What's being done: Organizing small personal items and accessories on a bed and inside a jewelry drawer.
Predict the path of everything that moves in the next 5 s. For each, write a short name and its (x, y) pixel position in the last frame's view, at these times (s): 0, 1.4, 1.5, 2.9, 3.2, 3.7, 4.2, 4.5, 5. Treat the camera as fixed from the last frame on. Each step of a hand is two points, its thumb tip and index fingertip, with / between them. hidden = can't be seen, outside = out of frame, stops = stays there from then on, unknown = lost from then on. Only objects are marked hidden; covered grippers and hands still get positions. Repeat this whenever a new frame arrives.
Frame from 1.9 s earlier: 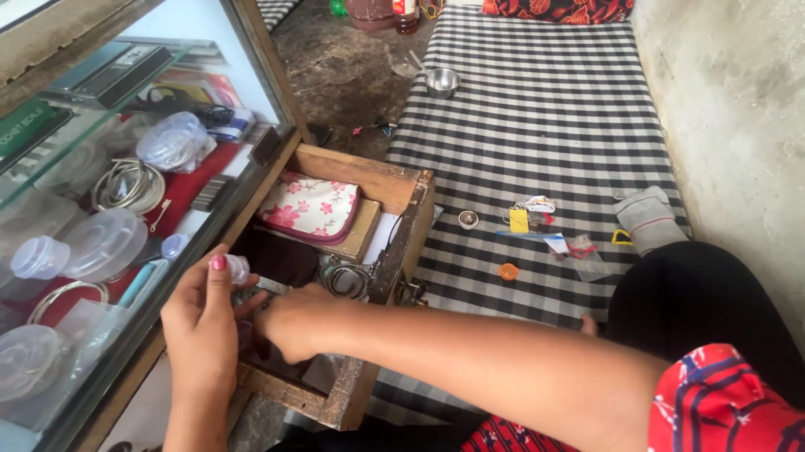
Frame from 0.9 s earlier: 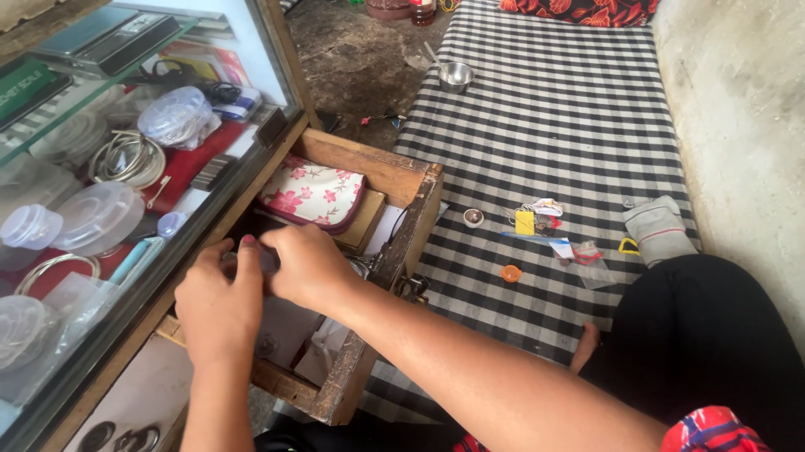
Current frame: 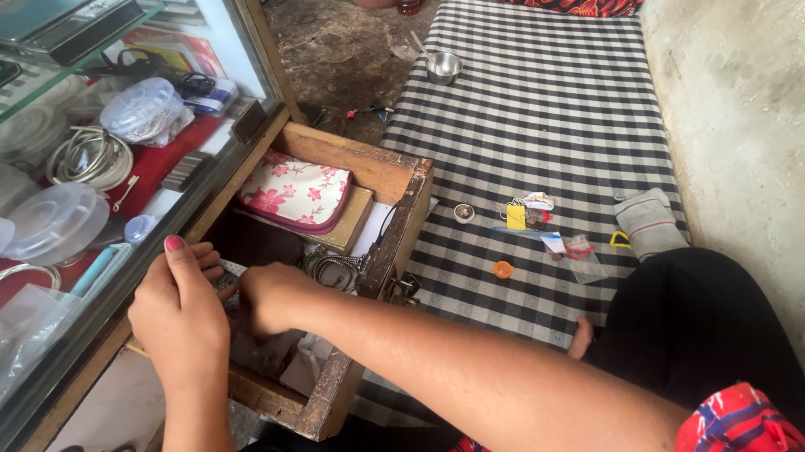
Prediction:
small orange lid: (502, 269) (502, 269) (502, 269) (502, 269) (502, 269) (502, 269) (502, 269) (508, 260) (520, 242)
left hand: (173, 238)/(206, 247) (162, 240)/(203, 251) (165, 240)/(205, 253) (207, 239)/(215, 246) (208, 261)/(226, 243) (421, 189)/(436, 170) (532, 204)/(545, 196) (518, 248)/(531, 238) (530, 240)/(554, 220)
right hand: (251, 324)/(252, 305) (262, 322)/(250, 316) (258, 318)/(249, 316) (255, 326)/(242, 325) (252, 296)/(238, 288) (446, 215)/(443, 201) (548, 232)/(544, 222) (523, 295)/(506, 273) (511, 256)/(520, 245)

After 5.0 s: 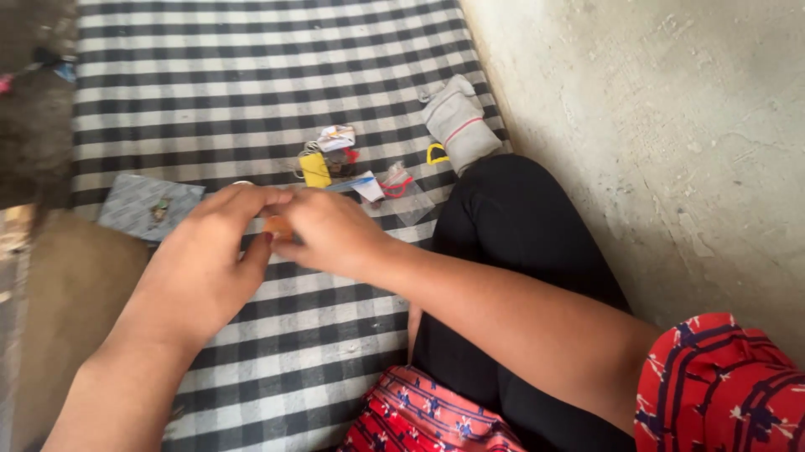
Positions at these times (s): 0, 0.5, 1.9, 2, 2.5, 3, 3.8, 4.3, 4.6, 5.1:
small orange lid: (278, 227) (159, 282) hidden hidden hidden hidden outside stops
left hand: (263, 238)/(283, 197) (128, 383)/(157, 319) outside outside outside outside outside outside outside outside
right hand: (273, 251)/(280, 229) (178, 307)/(141, 256) outside outside outside outside outside outside outside outside

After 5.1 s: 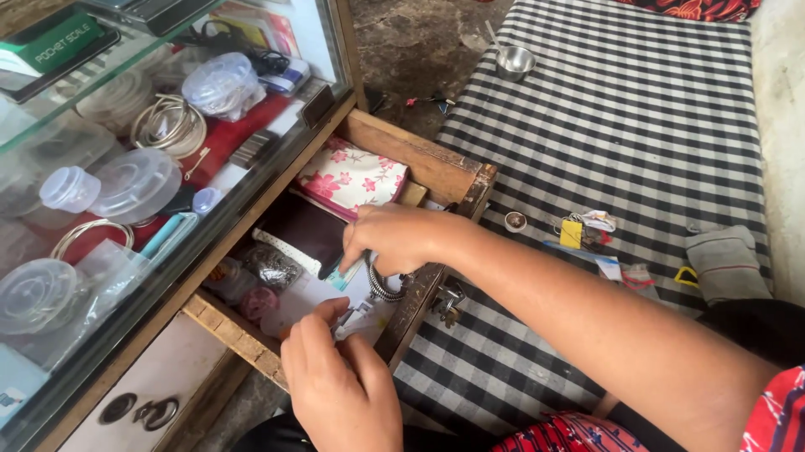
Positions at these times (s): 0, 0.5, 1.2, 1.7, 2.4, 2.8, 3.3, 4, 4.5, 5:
bunch of silver bangles: (387, 281) (386, 285) (379, 283) (362, 277) (362, 283) (364, 284) (373, 280) (374, 274) stops
left hand: (346, 342)/(340, 308) (359, 337)/(347, 310) (357, 338)/(348, 311) (364, 337)/(350, 312) (361, 340)/(350, 314) (363, 336)/(350, 312) (361, 339)/(352, 317) (366, 338)/(357, 315) (366, 336)/(355, 315) (324, 298)/(316, 279)
right hand: (387, 266)/(346, 274) (369, 264)/(363, 268) (377, 274)/(365, 265) (368, 269)/(360, 258) (357, 267)/(355, 251) (367, 286)/(347, 262) (366, 273)/(350, 259) (360, 261)/(353, 241) (365, 250)/(346, 237) (345, 256)/(338, 226)

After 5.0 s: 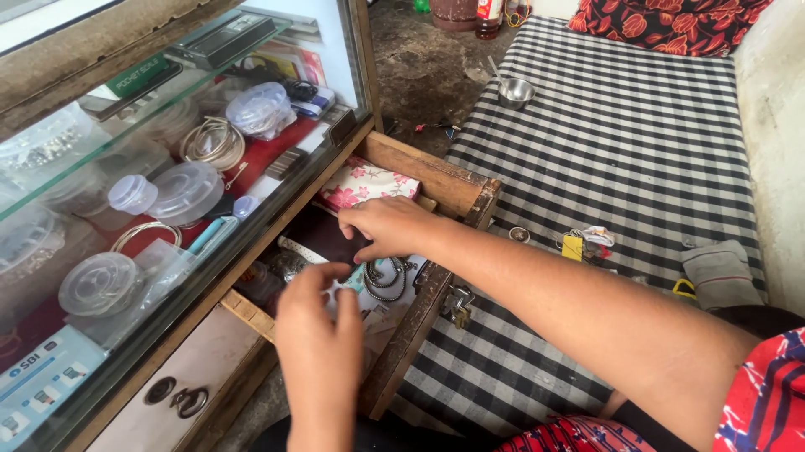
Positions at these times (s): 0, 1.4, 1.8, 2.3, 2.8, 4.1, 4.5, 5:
bunch of silver bangles: (384, 276) (389, 272) (395, 269) (400, 265) hidden hidden hidden hidden
folded white paper packet: (597, 236) (597, 236) (597, 236) (597, 236) (597, 236) (613, 228) (596, 234) (588, 204)
left hand: (345, 289)/(338, 274) (363, 274)/(376, 255) (384, 292)/(375, 254) (390, 283)/(388, 260) (394, 235)/(388, 230) (595, 209)/(619, 191) (590, 227)/(605, 212) (585, 185)/(579, 203)
right hand: (359, 261)/(354, 234) (402, 233)/(395, 232) (403, 234)/(398, 236) (404, 235)/(398, 235) (400, 226)/(397, 221) (623, 234)/(611, 213) (604, 246)/(598, 219) (599, 205)/(597, 185)

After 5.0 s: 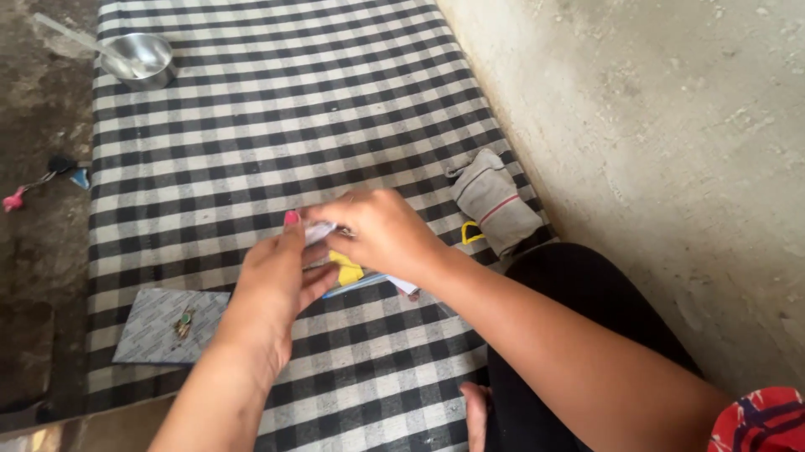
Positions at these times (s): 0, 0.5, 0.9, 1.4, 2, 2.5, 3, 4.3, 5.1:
folded white paper packet: (317, 232) (286, 241) (291, 243) (284, 239) (292, 243) (282, 239) (276, 241) (250, 230) (256, 232)
small clear zip bag: (454, 296) (454, 296) (440, 260) (418, 209) (422, 226) stops
small white paper slip: (405, 285) (405, 285) (405, 285) (405, 285) (402, 279) (416, 215) (408, 206) stops
blue pen: (355, 285) (355, 285) (355, 285) (355, 285) (355, 285) (355, 285) (342, 286) (389, 303) (389, 303)
bunch of small silver rings: (335, 240) (335, 240) (335, 240) (335, 240) (335, 240) (335, 240) (335, 240) (332, 261) (322, 235)
left hand: (290, 222)/(306, 237) (278, 226)/(291, 217) (287, 246)/(299, 217) (285, 233)/(293, 214) (294, 236)/(301, 216) (284, 235)/(292, 214) (276, 239)/(284, 217) (242, 227)/(245, 204) (249, 227)/(253, 204)
right hand: (327, 237)/(305, 211) (391, 242)/(376, 228) (442, 285)/(418, 248) (418, 187)/(412, 179) (401, 287)/(400, 249) (406, 207)/(400, 183) (362, 276)/(347, 268) (347, 258)/(334, 248) (342, 258)/(301, 247)

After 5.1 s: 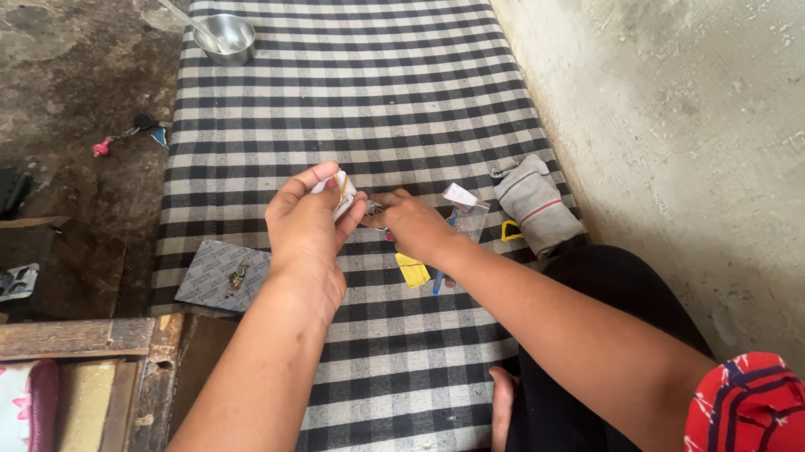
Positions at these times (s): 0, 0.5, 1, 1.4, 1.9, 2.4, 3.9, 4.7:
folded white paper packet: (336, 192) (339, 191) (318, 184) (345, 221) (154, 388) outside hidden hidden
bunch of small silver rings: (376, 213) (377, 199) (374, 177) (373, 222) hidden outside hidden hidden
left hand: (332, 186)/(335, 168) (334, 184)/(338, 166) (320, 178)/(317, 165) (348, 215)/(342, 195) (183, 379)/(177, 327) outside outside outside
right hand: (394, 237)/(358, 221) (388, 198)/(375, 189) (390, 157)/(379, 146) (381, 195)/(363, 181) (272, 315)/(242, 288) outside outside outside

